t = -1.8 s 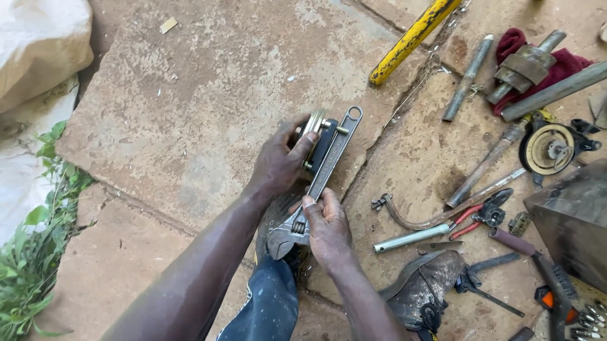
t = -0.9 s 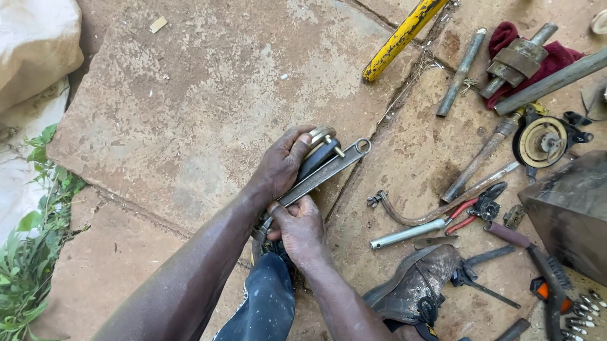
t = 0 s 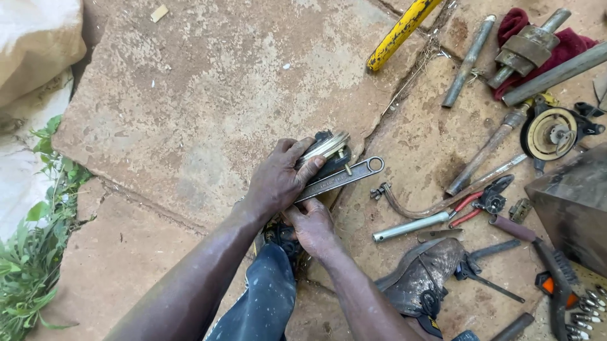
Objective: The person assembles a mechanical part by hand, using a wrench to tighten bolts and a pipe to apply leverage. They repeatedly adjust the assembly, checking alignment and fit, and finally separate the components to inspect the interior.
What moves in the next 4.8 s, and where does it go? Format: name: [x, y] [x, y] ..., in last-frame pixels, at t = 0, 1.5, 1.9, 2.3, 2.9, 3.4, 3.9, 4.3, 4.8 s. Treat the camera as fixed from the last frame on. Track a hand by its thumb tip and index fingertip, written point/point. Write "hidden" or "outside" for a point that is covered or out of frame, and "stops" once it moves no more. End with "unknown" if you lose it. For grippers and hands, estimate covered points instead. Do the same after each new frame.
adjustable steel wrench: [313, 190] [273, 180] [261, 170] [249, 171] [263, 168] [256, 170] [259, 164] [285, 147] [323, 122]
round metal and black flange assembly with studs: [327, 159] [325, 144] [326, 146] [325, 148] [313, 155] [312, 160] [314, 166] [327, 162] [337, 164]
left hand: [322, 161]/[311, 139] [299, 177]/[286, 162] [299, 170]/[277, 174] [287, 172]/[263, 175] [300, 166]/[278, 169] [293, 168]/[263, 172] [282, 171]/[252, 160] [308, 167]/[290, 133] [346, 147]/[323, 123]
right hand: [286, 210]/[288, 210] [331, 138]/[337, 123] [334, 143]/[342, 126] [332, 145]/[341, 128] [302, 132]/[325, 138] [311, 137]/[322, 149] [307, 145]/[319, 155] [331, 140]/[335, 158] [361, 130]/[355, 150]

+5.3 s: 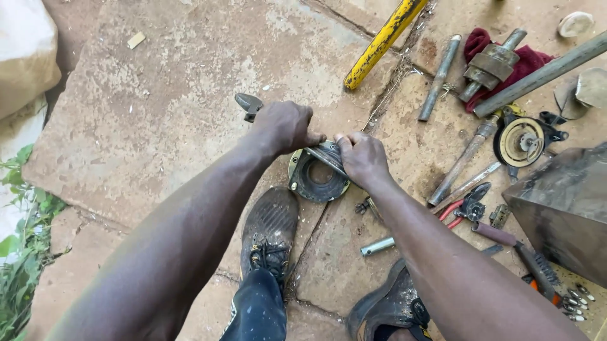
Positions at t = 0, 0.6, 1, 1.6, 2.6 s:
adjustable steel wrench: [299, 138] [294, 140] [297, 138] [288, 149] [277, 162]
left hand: [322, 138]/[301, 130] [313, 124]/[297, 131] [323, 161]/[308, 146] [305, 174]/[300, 143] [288, 158]/[272, 167]
right hand: [337, 138]/[341, 148] [322, 167]/[335, 157] [323, 167]/[337, 154] [321, 173]/[334, 152] [312, 208]/[329, 195]

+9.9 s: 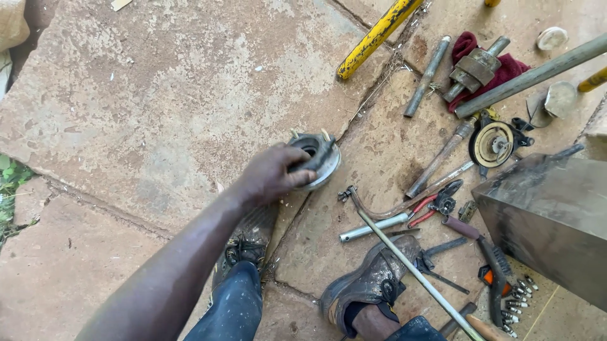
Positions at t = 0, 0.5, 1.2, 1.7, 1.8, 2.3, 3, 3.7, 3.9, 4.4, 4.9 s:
adjustable steel wrench: hidden [377, 252] [291, 212] [291, 212] [291, 212] [291, 212] [291, 212] [291, 212] [291, 212] [291, 212] [304, 217]
round metal and black flange assembly with studs: [313, 161] [281, 136] [272, 147] [279, 139] [269, 143] [257, 139] [260, 138] [275, 145] [291, 162] [266, 176] [259, 176]
left hand: [312, 176]/[311, 166] [258, 134]/[270, 126] [257, 122]/[266, 133] [261, 115]/[272, 126] [254, 116]/[268, 129] [234, 115]/[243, 126] [238, 115]/[247, 124] [262, 117]/[270, 133] [289, 157]/[288, 159] [249, 205]/[257, 186] [213, 181]/[216, 169]

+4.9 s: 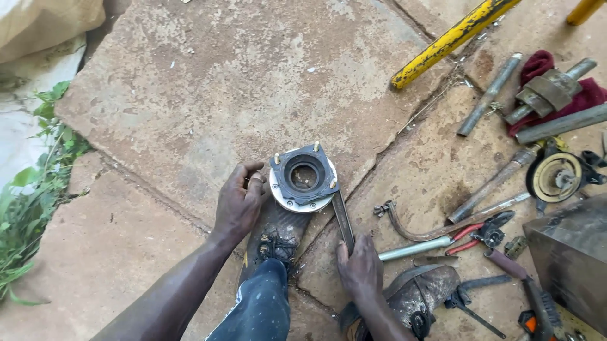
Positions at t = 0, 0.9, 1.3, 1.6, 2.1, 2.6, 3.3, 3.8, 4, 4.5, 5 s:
adjustable steel wrench: [345, 227] [343, 204] [361, 188] [356, 181] [369, 188] [361, 194] [323, 208] [332, 198] [347, 186] [370, 189] [357, 179]
round metal and black flange assembly with studs: [303, 178] [309, 178] [309, 178] [311, 177] [330, 169] [317, 171] [317, 169] [316, 175] [320, 168] [333, 159] [327, 164]
left hand: [259, 176]/[263, 165] [288, 146]/[299, 133] [296, 154]/[295, 152] [313, 178]/[293, 143] [320, 160]/[324, 136] [301, 177]/[293, 141] [292, 172]/[288, 116] [288, 189]/[285, 165] [288, 163]/[289, 152] [308, 135]/[319, 139] [304, 133]/[312, 157]
right hand: [344, 244]/[355, 241] [345, 198]/[329, 223] [364, 199]/[370, 193] [360, 202]/[373, 190] [362, 211]/[377, 209] [353, 207]/[369, 199] [331, 235]/[330, 236] [341, 229]/[337, 232] [354, 214]/[343, 221] [359, 227]/[365, 229] [333, 210]/[333, 216]

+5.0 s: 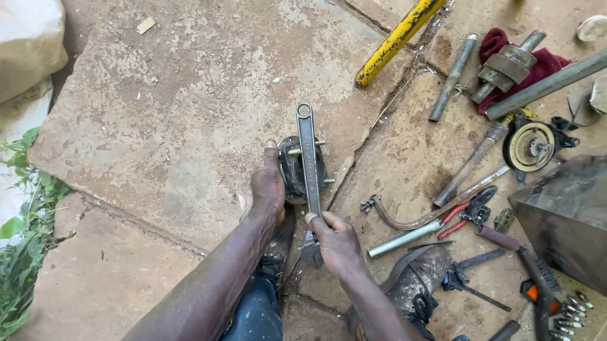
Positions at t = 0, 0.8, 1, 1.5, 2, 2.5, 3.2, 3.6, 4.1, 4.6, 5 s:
adjustable steel wrench: [312, 185] [320, 183] [329, 216] [325, 212] [325, 195] [320, 190] [329, 195] [327, 201] [321, 191] [306, 178] [317, 184]
round metal and black flange assembly with studs: [300, 170] [294, 157] [301, 174] [291, 171] [303, 160] [296, 166] [311, 158] [304, 159] [302, 151] [293, 141] [306, 151]
left hand: [272, 145]/[285, 166] [273, 137]/[275, 156] [275, 151]/[290, 170] [275, 162]/[280, 167] [303, 130]/[297, 147] [282, 141]/[281, 136] [289, 132]/[293, 140] [295, 127]/[295, 131] [293, 131]/[285, 135] [298, 122]/[291, 125] [311, 114]/[309, 124]
right hand: [311, 215]/[314, 220] [330, 213]/[337, 227] [333, 239]/[332, 256] [331, 229]/[336, 237] [330, 210]/[330, 216] [318, 200]/[330, 211] [321, 225]/[327, 219] [318, 203]/[334, 220] [312, 208]/[327, 224] [297, 204]/[314, 211] [302, 203]/[317, 211]

